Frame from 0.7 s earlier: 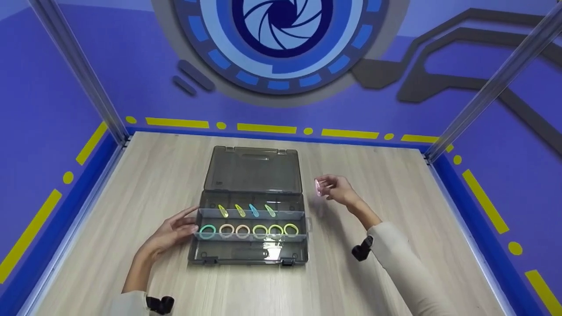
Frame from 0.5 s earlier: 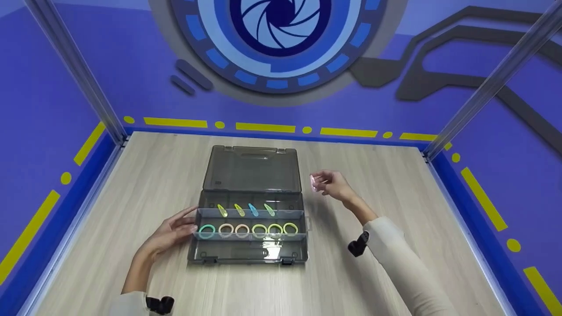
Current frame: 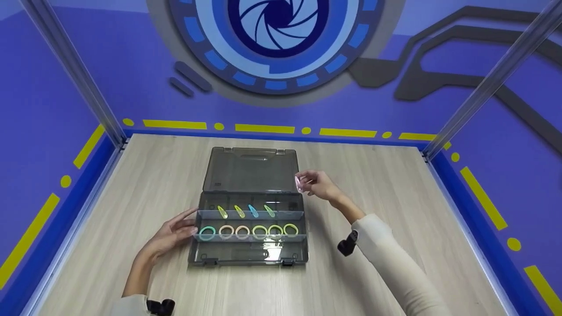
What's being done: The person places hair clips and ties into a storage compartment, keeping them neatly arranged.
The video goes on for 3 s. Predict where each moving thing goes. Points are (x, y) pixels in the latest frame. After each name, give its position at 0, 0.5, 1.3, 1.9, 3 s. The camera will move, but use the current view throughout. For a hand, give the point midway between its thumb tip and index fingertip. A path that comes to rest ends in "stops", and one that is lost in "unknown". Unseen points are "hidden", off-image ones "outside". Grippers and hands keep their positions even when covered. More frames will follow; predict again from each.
pink hair clip: (298, 184) (288, 193) (281, 206) (281, 209) (283, 211)
right hand: (302, 186) (293, 195) (285, 207) (288, 211) (294, 209)

